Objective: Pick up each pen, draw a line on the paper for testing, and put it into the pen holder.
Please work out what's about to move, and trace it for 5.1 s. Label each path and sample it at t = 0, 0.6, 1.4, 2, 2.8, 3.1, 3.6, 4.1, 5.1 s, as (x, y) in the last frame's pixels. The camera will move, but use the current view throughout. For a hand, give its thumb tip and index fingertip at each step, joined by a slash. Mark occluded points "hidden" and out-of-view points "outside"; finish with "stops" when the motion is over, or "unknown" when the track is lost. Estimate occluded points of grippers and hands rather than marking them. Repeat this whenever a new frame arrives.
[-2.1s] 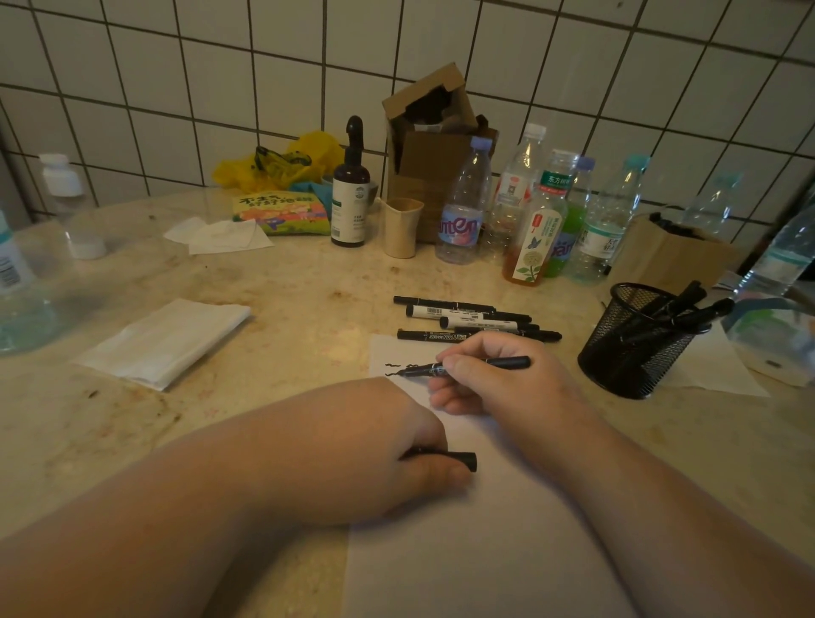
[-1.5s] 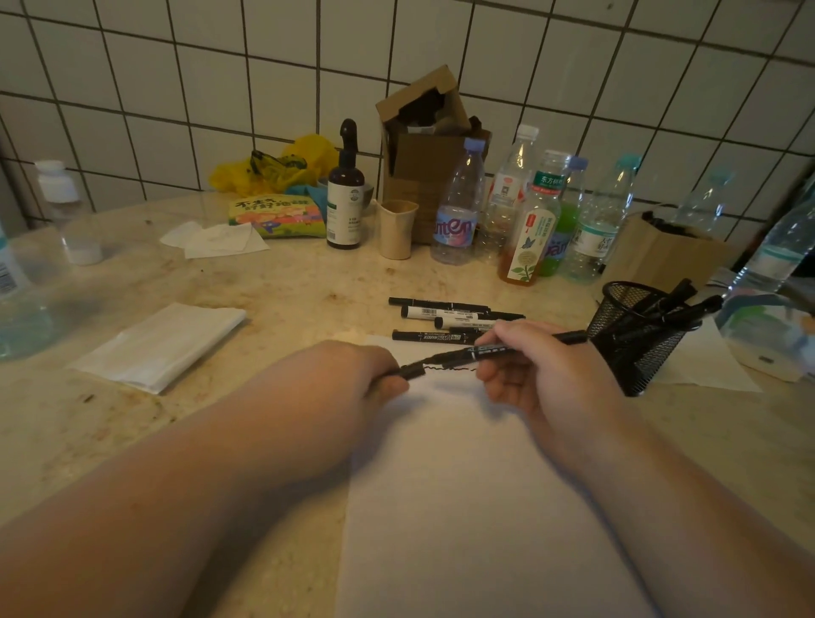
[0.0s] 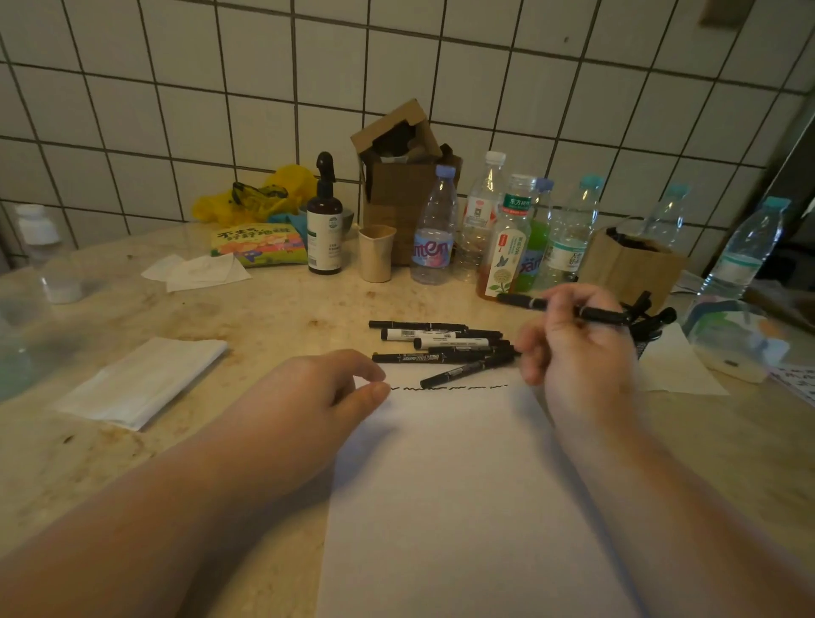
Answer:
black marker pen: (563, 308) (595, 304) (579, 320) stops
black marker pen: (467, 370) (467, 370) (473, 372) (485, 384) (462, 382) (447, 385) (465, 382) (483, 362) (451, 372)
left hand: (386, 377)/(389, 373) (388, 392)/(389, 397) (363, 370)/(370, 376) (427, 411)/(421, 424) (415, 449)/(366, 467) (413, 446)/(360, 469) (414, 448)/(362, 468) (387, 395)/(381, 401) (380, 367)/(378, 421)
right hand: (557, 295)/(536, 298) (592, 294)/(606, 263) (465, 370)/(458, 360) (435, 369)/(438, 396) (435, 368)/(424, 377) (422, 378)/(416, 385) (439, 374)/(435, 383) (465, 346)/(449, 360) (456, 353)/(435, 365)

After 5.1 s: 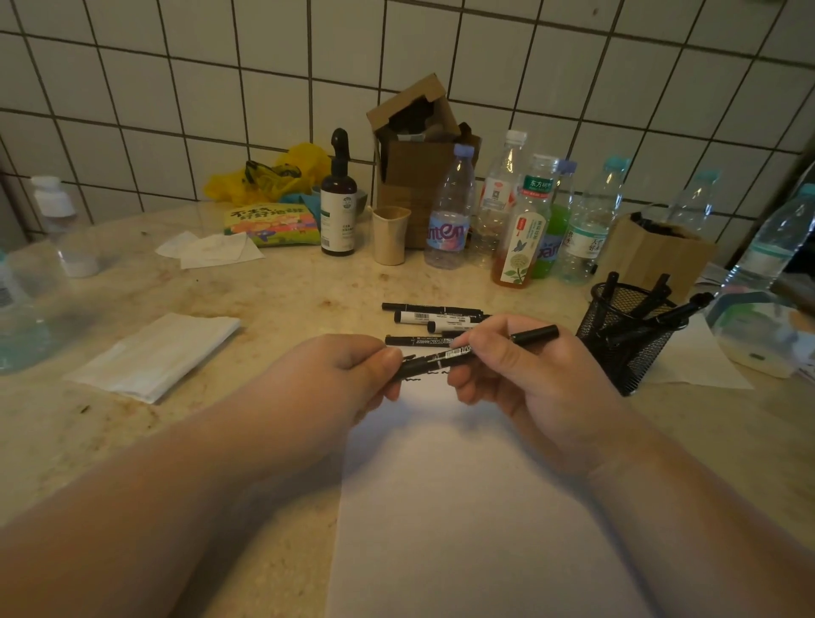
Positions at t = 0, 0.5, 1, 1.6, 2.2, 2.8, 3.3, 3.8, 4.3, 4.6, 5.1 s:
black marker pen: (471, 352) (476, 345) (632, 295) hidden hidden hidden hidden hidden hidden hidden hidden
black marker pen: (425, 340) (425, 340) (425, 340) (425, 340) (449, 353) (460, 350) (468, 368) (517, 339) (491, 363) (485, 367) (505, 362)
left hand: (394, 347)/(392, 401) (408, 356)/(413, 406) (414, 356)/(414, 369) (398, 338)/(394, 358) (395, 336)/(393, 357) (391, 341)/(391, 362) (439, 392)/(439, 393) (410, 386)/(394, 429) (422, 417)/(393, 427) (422, 420)/(387, 430) (421, 416)/(392, 425)
right hand: (475, 333)/(452, 345) (483, 323)/(453, 339) (627, 261)/(600, 275) (517, 315)/(503, 283) (472, 360)/(471, 338) (477, 369)/(477, 363) (464, 343)/(439, 368) (527, 320)/(514, 335) (477, 351)/(463, 361) (470, 354)/(458, 366) (488, 351)/(477, 361)

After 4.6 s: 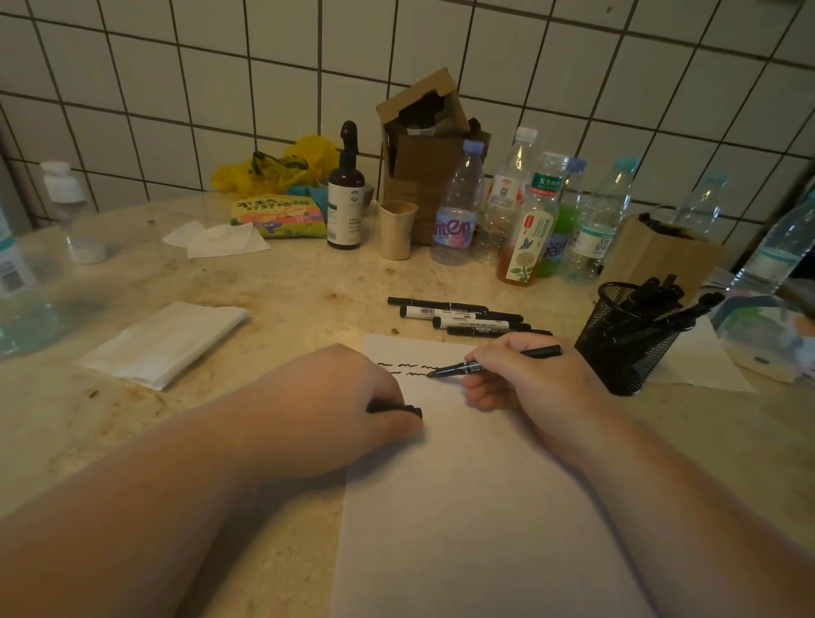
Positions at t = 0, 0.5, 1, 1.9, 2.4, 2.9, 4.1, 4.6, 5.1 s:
black marker pen: (494, 362) (513, 357) (512, 354) (474, 365) (486, 351) (531, 306) hidden hidden hidden
black marker pen: (490, 333) (490, 333) (490, 333) (490, 333) (490, 333) (490, 333) (490, 333) (506, 337) (517, 321)
left hand: (428, 414)/(392, 423) (428, 410)/(398, 418) (413, 371)/(407, 384) (416, 378)/(407, 404) (425, 366)/(420, 379) (418, 359)/(405, 379) (418, 379)/(406, 395) stops
right hand: (476, 350)/(464, 362) (494, 347)/(482, 357) (499, 330)/(486, 352) (489, 336)/(450, 358) (496, 313)/(457, 348) (527, 302)/(506, 300) (514, 351)/(513, 308) (512, 350)/(507, 315) (507, 338)/(506, 327)

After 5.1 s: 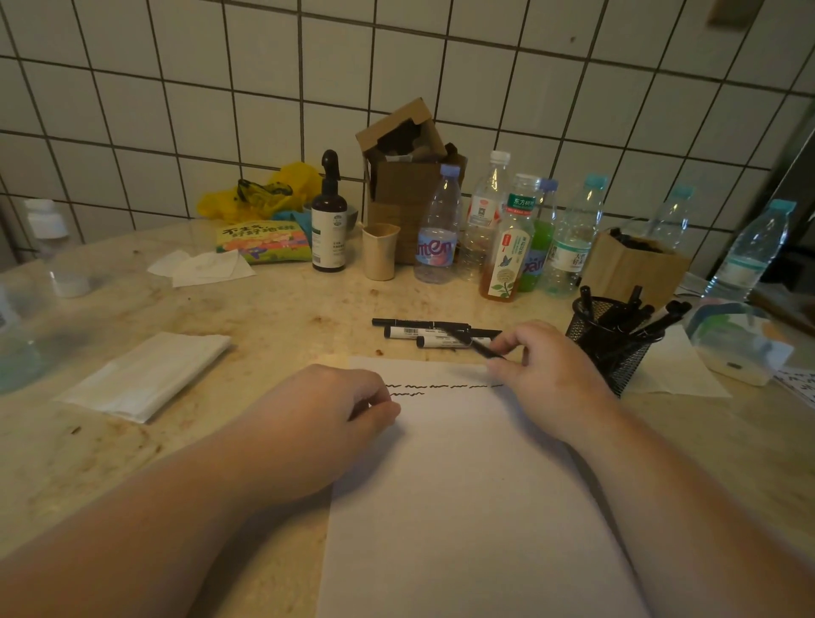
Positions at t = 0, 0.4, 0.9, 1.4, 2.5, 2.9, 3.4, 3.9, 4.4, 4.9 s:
black marker pen: (479, 345) (471, 369) (511, 381) (490, 375) (488, 368) (483, 368) (445, 379) (447, 405) (454, 394) (531, 311)
left hand: (398, 400)/(389, 416) (430, 412)/(426, 415) (402, 424)/(370, 464) (407, 418)/(392, 436) (389, 400)/(367, 430) (390, 395)/(374, 429) (387, 366)/(390, 381) (397, 414)/(383, 433) (399, 402)/(397, 425) (404, 406)/(397, 410)
right hand: (486, 355)/(486, 345) (459, 370)/(437, 373) (508, 356)/(503, 373) (478, 365)/(468, 376) (485, 342)/(476, 362) (477, 347)/(465, 362) (469, 359)/(439, 366) (458, 369)/(434, 396) (464, 373)/(434, 381) (524, 313)/(507, 298)

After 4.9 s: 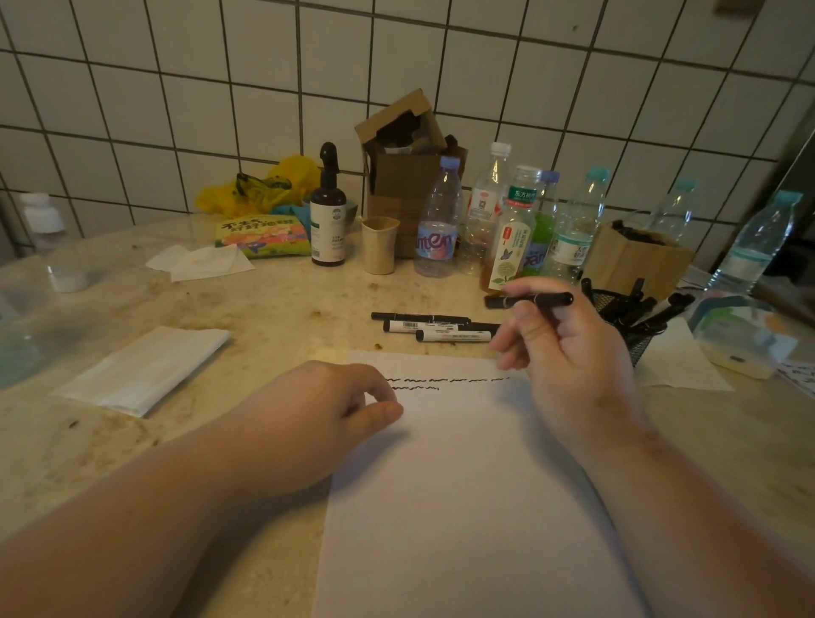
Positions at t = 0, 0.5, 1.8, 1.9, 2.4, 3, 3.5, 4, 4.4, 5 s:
black marker pen: (528, 301) (595, 299) hidden hidden hidden hidden hidden hidden hidden hidden
white marker with black cap: (462, 335) (462, 335) (462, 335) (462, 335) (448, 336) (450, 369) (478, 383) (476, 413) (516, 364) (493, 379)
left hand: (402, 400)/(395, 403) (398, 404)/(394, 412) (402, 405)/(402, 412) (402, 407)/(402, 416) (400, 422)/(372, 446) (420, 418)/(406, 422) (429, 401)/(418, 417) (439, 437)/(399, 481) (409, 389)/(396, 419) (410, 418)/(396, 422)
right hand: (524, 306)/(506, 290) (585, 288)/(579, 281) (469, 363)/(479, 319) (470, 365)/(477, 325) (470, 361)/(464, 321) (453, 359)/(450, 350) (451, 356)/(455, 391) (479, 411)/(494, 420) (496, 347)/(486, 359) (481, 369)/(474, 378)

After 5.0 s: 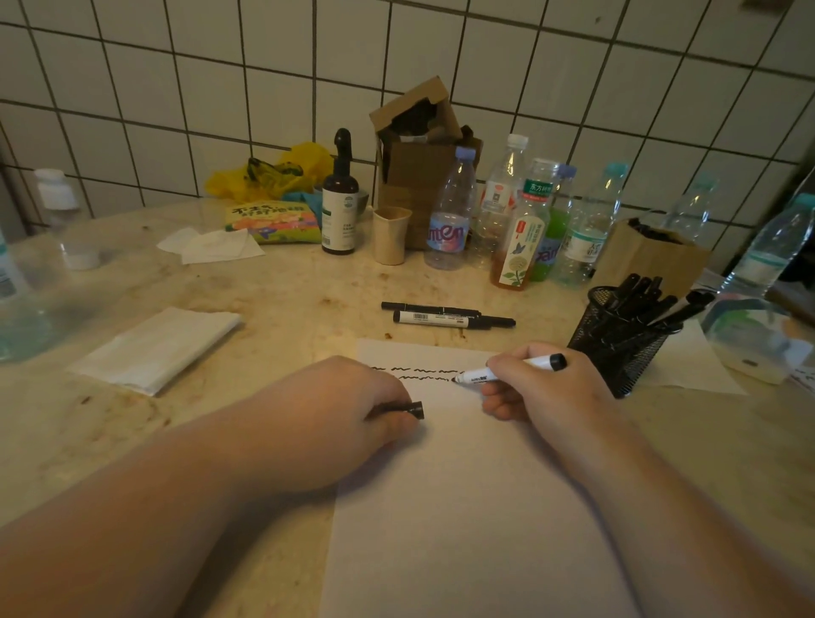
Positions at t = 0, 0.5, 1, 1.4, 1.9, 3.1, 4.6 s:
white marker with black cap: (509, 371) (524, 368) (512, 364) (470, 383) (462, 411) (640, 316) (610, 297)
left hand: (422, 407)/(406, 411) (421, 409)/(405, 414) (408, 388)/(389, 419) (411, 392)/(400, 405) (409, 408)/(387, 424) (417, 392)/(414, 395) (417, 414)/(406, 419)
right hand: (493, 362)/(485, 371) (510, 359)/(504, 367) (514, 333)/(495, 354) (470, 377)/(468, 378) (464, 399)/(460, 405) (627, 296)/(617, 285) (453, 326)/(446, 305)

